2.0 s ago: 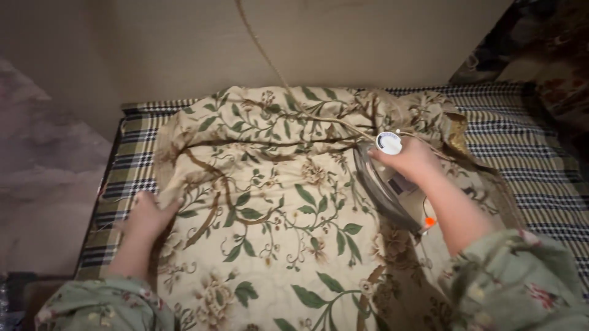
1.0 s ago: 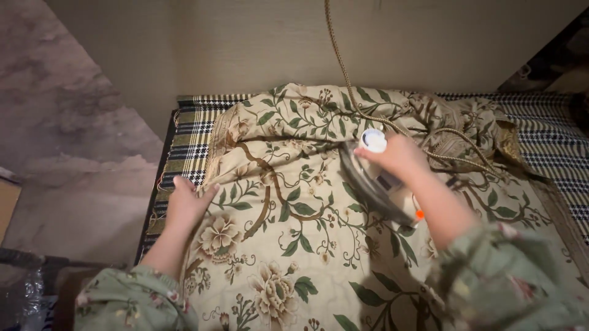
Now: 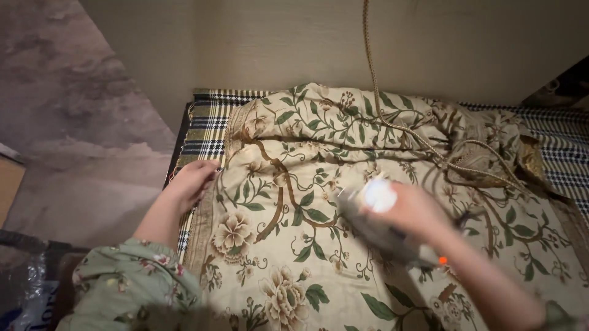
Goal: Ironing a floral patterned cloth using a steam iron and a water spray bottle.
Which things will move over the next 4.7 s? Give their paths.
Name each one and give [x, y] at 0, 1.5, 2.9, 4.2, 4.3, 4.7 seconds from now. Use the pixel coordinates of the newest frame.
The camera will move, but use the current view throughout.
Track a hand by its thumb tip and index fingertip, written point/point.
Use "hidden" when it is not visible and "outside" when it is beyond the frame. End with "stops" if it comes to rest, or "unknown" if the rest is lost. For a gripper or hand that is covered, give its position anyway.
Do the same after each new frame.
white corded steam iron: [396, 228] [243, 214] outside outside outside outside
cream floral cloth with gold trim: [345, 221] [363, 230] stops
left hand: [217, 164]/[217, 171] [165, 186]/[162, 180] [372, 238]/[358, 207] [397, 231]/[378, 208] [384, 230]/[361, 211] [267, 290]/[232, 273]
right hand: [363, 214]/[379, 203] [207, 195]/[243, 177] [531, 211]/[567, 234] outside outside outside

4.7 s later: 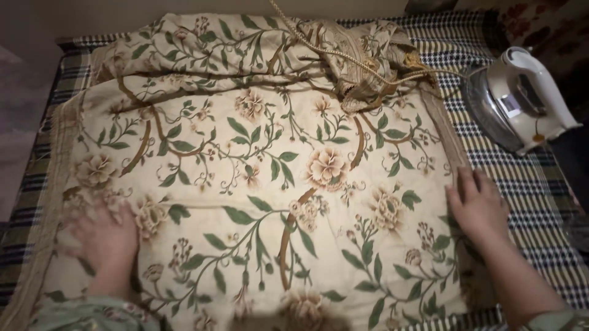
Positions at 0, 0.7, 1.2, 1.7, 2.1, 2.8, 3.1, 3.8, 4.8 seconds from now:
cream floral cloth with gold trim: [262, 175] [278, 171] [275, 177] [273, 162] [273, 182] [275, 178] [274, 187] [276, 186] [273, 196]
left hand: [123, 203]/[91, 195] [70, 270]/[51, 263] [35, 285]/[19, 265] [35, 274]/[37, 246] [39, 296]/[50, 267] [90, 245]/[49, 229] [88, 253]/[73, 243] [61, 264]/[46, 257] [68, 267]/[50, 260]
right hand: [448, 188]/[462, 167] [467, 230]/[478, 219] [477, 255]/[472, 231] [469, 241]/[459, 229] [467, 269]/[456, 257] [424, 213]/[448, 199] [425, 212]/[439, 206] [468, 244]/[458, 212] [443, 221]/[465, 220]

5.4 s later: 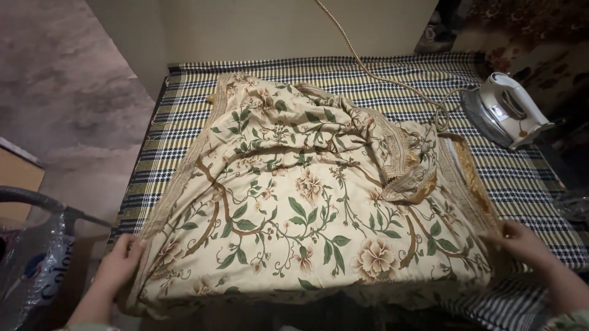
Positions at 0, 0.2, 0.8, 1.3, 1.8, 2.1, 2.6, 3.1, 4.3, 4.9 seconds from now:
cream floral cloth with gold trim: [313, 202] [314, 205] [311, 228] [314, 207] [312, 179] [315, 168] [308, 144] [325, 130] [312, 93] [314, 90]
left hand: [143, 243]/[135, 240] [139, 251]/[131, 248] [119, 281]/[113, 279] [156, 240]/[140, 242] [164, 191]/[152, 195] [196, 163]/[175, 162] [210, 121]/[207, 128] [256, 76]/[255, 92] [222, 31]/[224, 35] [206, 27]/[206, 27]
right hand: [484, 236]/[497, 238] [494, 250]/[503, 243] [523, 263]/[530, 259] [481, 218]/[488, 222] [475, 170]/[474, 172] [435, 144]/[457, 133] [407, 114]/[416, 118] [416, 106]/[413, 98] [425, 56]/[433, 53] [429, 45]/[437, 37]

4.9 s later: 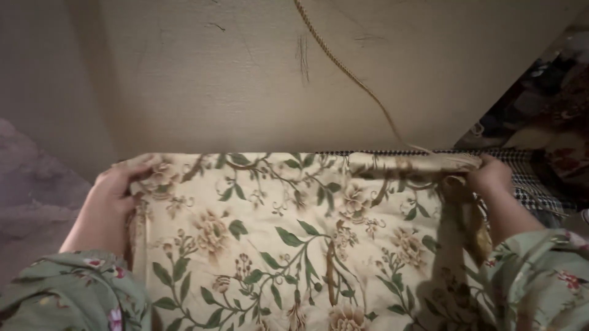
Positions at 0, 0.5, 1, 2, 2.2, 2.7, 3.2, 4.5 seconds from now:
cream floral cloth with gold trim: [308, 244] [306, 243] [311, 247] [285, 271] [277, 276] [267, 285] [254, 286] [257, 256]
left hand: [148, 163]/[151, 156] [107, 156]/[113, 153] [119, 174]/[121, 170] [189, 206]/[215, 173] [184, 196]/[191, 182] [177, 188]/[185, 180] [179, 169]/[194, 159] [43, 99]/[80, 106]
right hand: [470, 169]/[480, 158] [514, 149]/[523, 139] [520, 148]/[523, 146] [243, 195]/[235, 131] [242, 192]/[232, 147] [237, 196]/[229, 181] [226, 168]/[221, 151] [338, 149]/[338, 152]

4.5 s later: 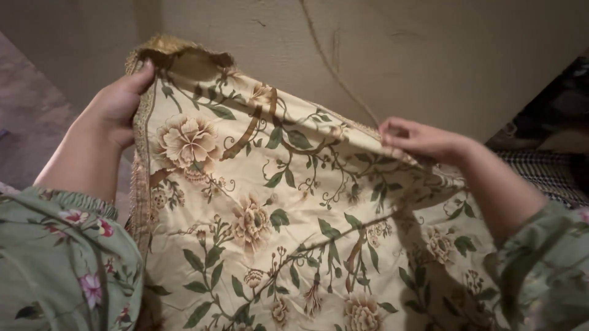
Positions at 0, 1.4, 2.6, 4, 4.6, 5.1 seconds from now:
cream floral cloth with gold trim: [299, 221] [310, 233] [321, 228] [338, 322] outside outside
left hand: [149, 63]/[172, 73] [156, 100]/[156, 97] [172, 143]/[167, 127] [157, 282]/[132, 267] [113, 294]/[105, 297] outside
right hand: [383, 136]/[381, 140] [451, 180]/[460, 168] [497, 176]/[503, 163] [539, 324]/[558, 311] outside outside

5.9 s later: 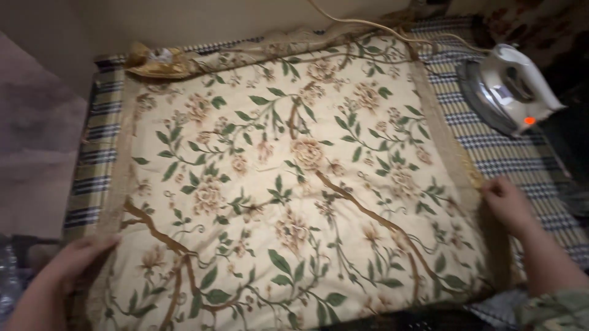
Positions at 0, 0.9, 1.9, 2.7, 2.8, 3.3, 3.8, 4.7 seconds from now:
cream floral cloth with gold trim: [290, 179] [300, 201] [299, 212] [305, 212] [305, 207] [297, 169] [302, 143] [308, 116]
left hand: [118, 241]/[118, 250] [101, 283]/[107, 290] [84, 330]/[83, 329] [89, 283]/[80, 276] [94, 271]/[86, 263] [127, 191]/[118, 181] [140, 145]/[144, 142] [162, 90]/[166, 81]
right hand: [482, 191]/[489, 190] [486, 217]/[490, 221] [511, 259]/[517, 248] [509, 219]/[517, 206] [505, 203]/[515, 193] [486, 161]/[483, 157] [462, 117]/[457, 113] [426, 58]/[417, 47]

